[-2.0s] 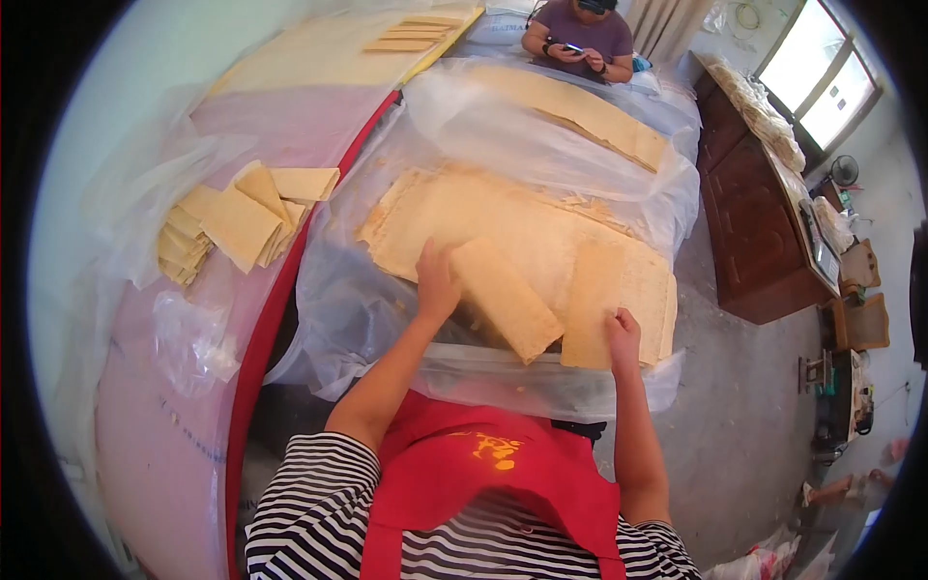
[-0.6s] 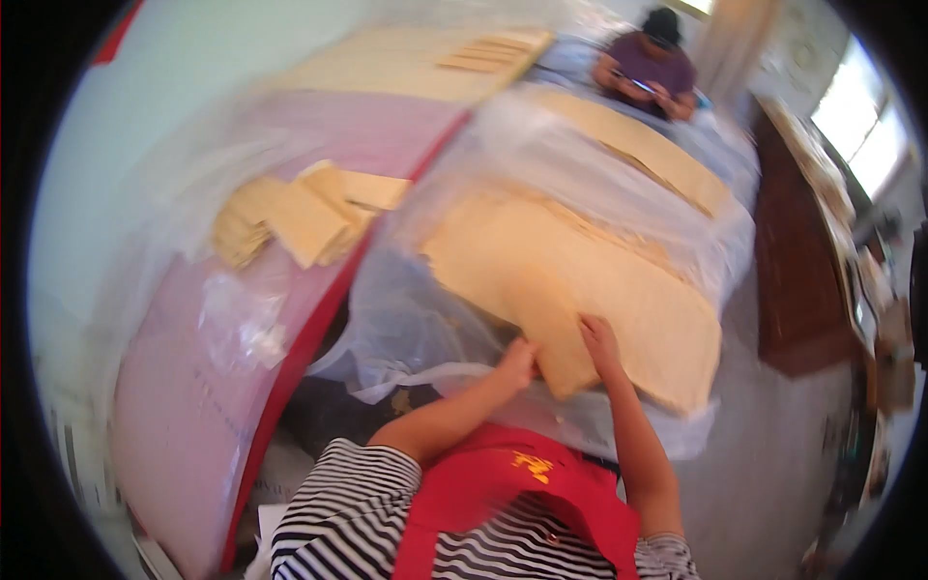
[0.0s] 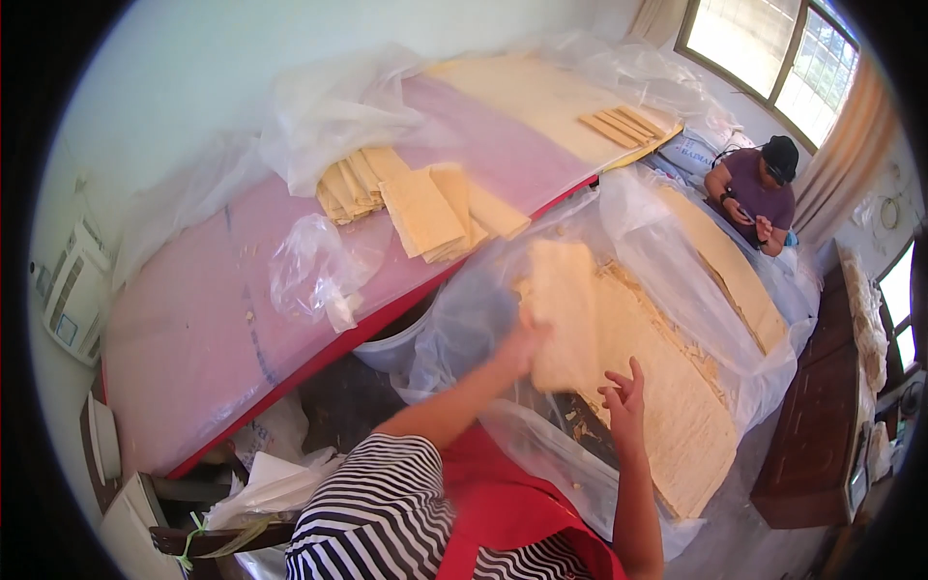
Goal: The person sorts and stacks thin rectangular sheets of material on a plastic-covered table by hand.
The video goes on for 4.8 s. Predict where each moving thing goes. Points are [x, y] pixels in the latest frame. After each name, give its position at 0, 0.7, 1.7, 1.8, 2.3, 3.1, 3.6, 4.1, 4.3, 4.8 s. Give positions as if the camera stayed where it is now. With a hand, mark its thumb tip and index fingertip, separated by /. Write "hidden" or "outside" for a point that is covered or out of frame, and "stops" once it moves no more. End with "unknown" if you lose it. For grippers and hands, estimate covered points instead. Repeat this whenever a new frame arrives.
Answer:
folded tan sheet: [563, 315] [423, 202] stops
left hand: [552, 326]/[548, 309] [531, 307]/[533, 279] [537, 318]/[535, 312] [545, 320]/[542, 315] [533, 326]/[527, 323] [550, 318]/[553, 319] [563, 312]/[566, 305] [578, 333]/[582, 331] [576, 340]/[586, 328] [588, 324]/[588, 318]
right hand: [613, 391]/[633, 361] [615, 431]/[632, 416] [633, 464]/[655, 450] unknown

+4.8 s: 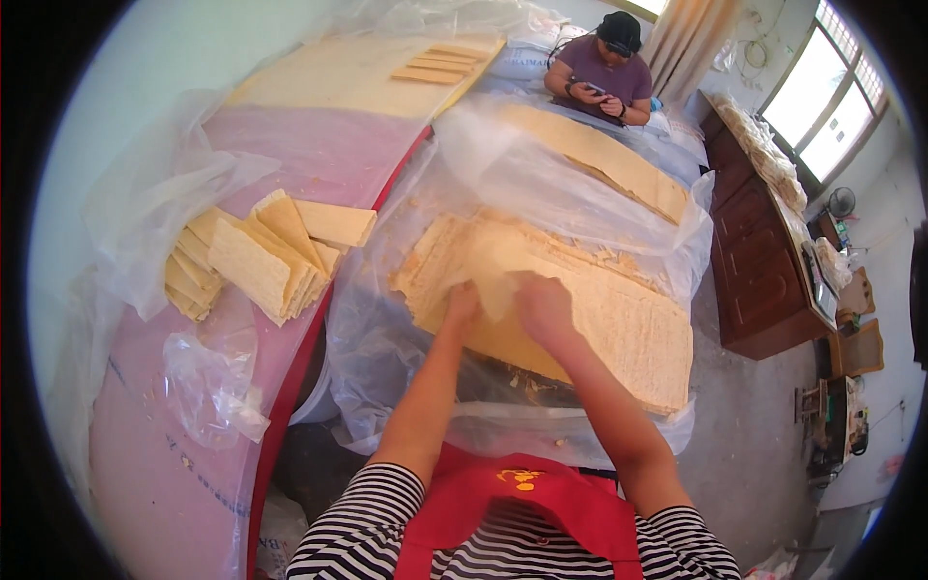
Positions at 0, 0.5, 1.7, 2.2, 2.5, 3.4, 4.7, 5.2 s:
thin tan sheet: [566, 307] [630, 319] [595, 339] [605, 348] [602, 340] [599, 331] stops
left hand: [480, 283]/[476, 275] [484, 286]/[466, 269] [573, 338]/[570, 313] [564, 334]/[563, 331] [566, 337]/[561, 337] [536, 324]/[535, 324] [537, 325]/[536, 324] [543, 327]/[545, 323]
right hand: [517, 296]/[512, 285] [685, 367]/[680, 356] [642, 397]/[634, 396] [646, 395]/[638, 396] [644, 391]/[638, 391] [573, 415]/[575, 417] [578, 413]/[580, 418] [582, 403]/[599, 384]

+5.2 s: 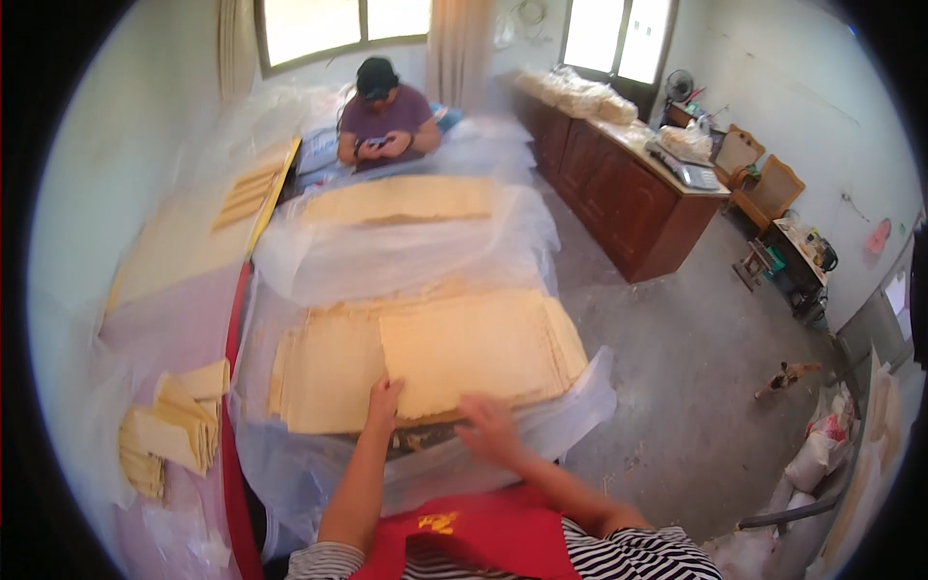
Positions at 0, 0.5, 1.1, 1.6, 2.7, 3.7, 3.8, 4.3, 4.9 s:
thin tan sheet: [467, 351] [468, 339] [445, 347] [445, 394] [445, 371] stops
left hand: [402, 380]/[405, 375] [446, 364]/[451, 362] [354, 362]/[371, 358] [390, 432]/[394, 411] [452, 415]/[453, 382] [404, 376]/[404, 369] [408, 374]/[407, 367] [447, 403]/[445, 369] [413, 395]/[423, 370]
right hand: [461, 429]/[462, 406] [489, 380]/[488, 358] [512, 303]/[515, 283] [513, 353]/[522, 336] [488, 383]/[494, 381] [489, 369]/[486, 361] [488, 366]/[489, 358] [486, 364]/[501, 350] [474, 388]/[462, 364]

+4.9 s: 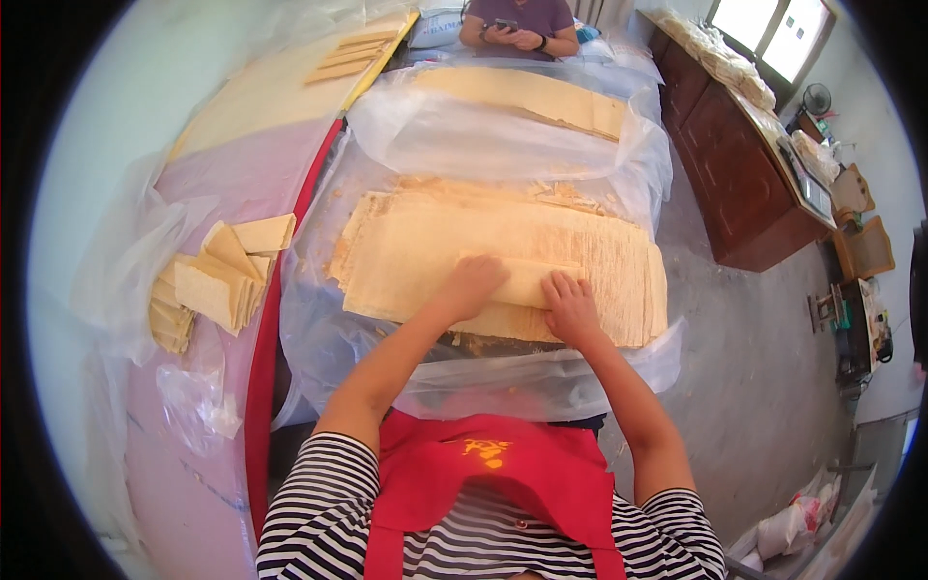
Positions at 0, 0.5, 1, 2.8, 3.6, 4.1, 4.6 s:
thin tan sheet: [522, 284] [490, 284] [277, 279] [168, 293] [190, 317] [210, 317] [216, 355]
left hand: [488, 299]/[507, 275] [424, 249]/[401, 231] [295, 286]/[277, 268] [181, 303]/[164, 286] [224, 302]/[200, 288] [223, 321]/[198, 323] [222, 366]/[203, 365]
right hand: [551, 310]/[548, 281] [528, 316]/[520, 303] [454, 324]/[447, 305] [505, 334]/[497, 331] [521, 339]/[514, 336] [510, 336]/[503, 333] [501, 338]/[494, 334]

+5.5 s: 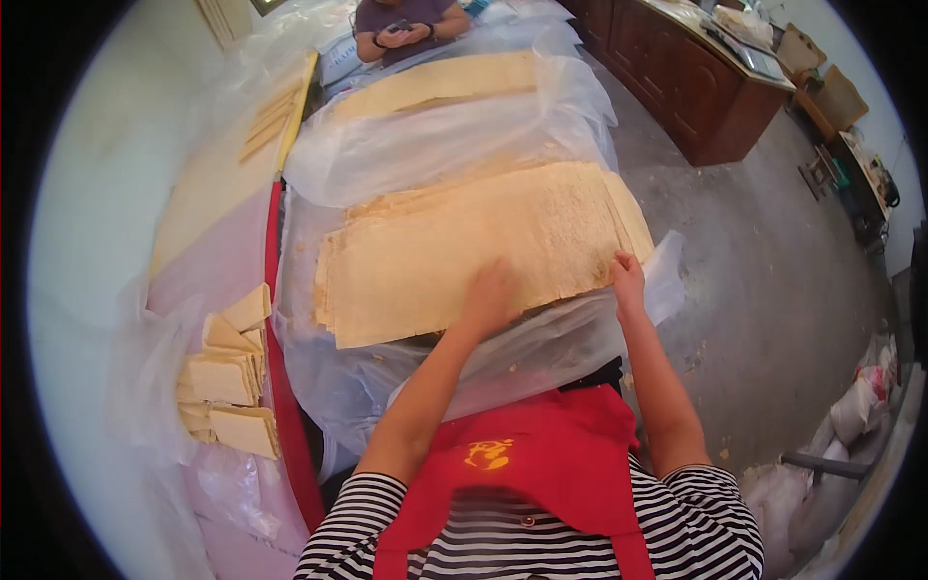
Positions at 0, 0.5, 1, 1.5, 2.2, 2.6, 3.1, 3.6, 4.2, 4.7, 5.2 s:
thin orange-tan sheet: [471, 258] [471, 258] [471, 258] [486, 260] [478, 251] [453, 201] [420, 271] [417, 285] [420, 286] [411, 287] [389, 286]
long tan sheet: hidden hidden hidden hidden hidden [537, 250] [537, 250] [537, 250] [537, 250] [537, 250] [478, 251]
left hand: [517, 313]/[519, 274] [514, 325]/[523, 285] [523, 309]/[543, 285] [555, 293]/[571, 272] [537, 261]/[540, 258] [457, 265]/[469, 258] [407, 322]/[414, 311] [412, 341]/[414, 335] [446, 343]/[430, 309] [437, 336]/[426, 306] [389, 307]/[386, 300]
right hand: [611, 264]/[613, 256] [626, 275]/[627, 270] [627, 278]/[625, 273] [613, 294]/[609, 290] [574, 291]/[579, 269] [533, 295]/[530, 274] [482, 287]/[467, 259] [468, 299]/[456, 272] [505, 301]/[508, 291] [518, 330]/[511, 339] [524, 278]/[519, 281]

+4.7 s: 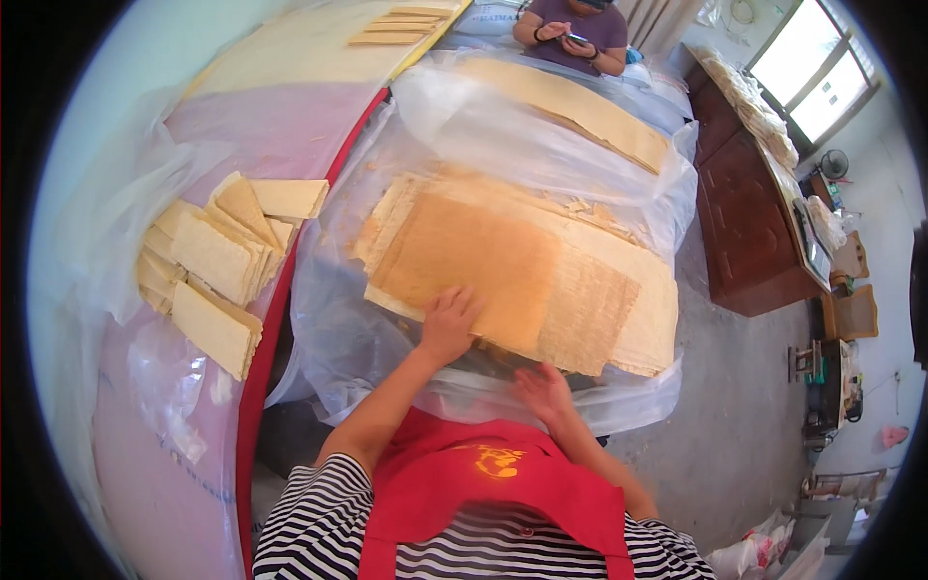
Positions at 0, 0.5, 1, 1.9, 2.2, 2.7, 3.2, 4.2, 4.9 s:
thin orange-tan sheet: [467, 270] [448, 256] [373, 192] [339, 71] [360, 157] [399, 150] [426, 217] stops
long tan sheet: [584, 307] [544, 274] [542, 277] [565, 289] [560, 287] [544, 277] [601, 307] [558, 285] [566, 281]
left hand: [473, 330]/[483, 298] [446, 279]/[443, 270] [338, 211]/[331, 197] [326, 128]/[336, 95] [363, 164]/[373, 140] [362, 152]/[366, 126] [429, 253]/[431, 229] [528, 333]/[539, 312] [517, 324]/[522, 317]
right hand: [544, 363]/[531, 366] [573, 322]/[564, 321] [599, 335]/[598, 330] [622, 346]/[617, 343] [620, 349]/[614, 345] [634, 344]/[632, 340] [661, 370]/[661, 364] [546, 335]/[547, 310] [585, 334]/[581, 314]

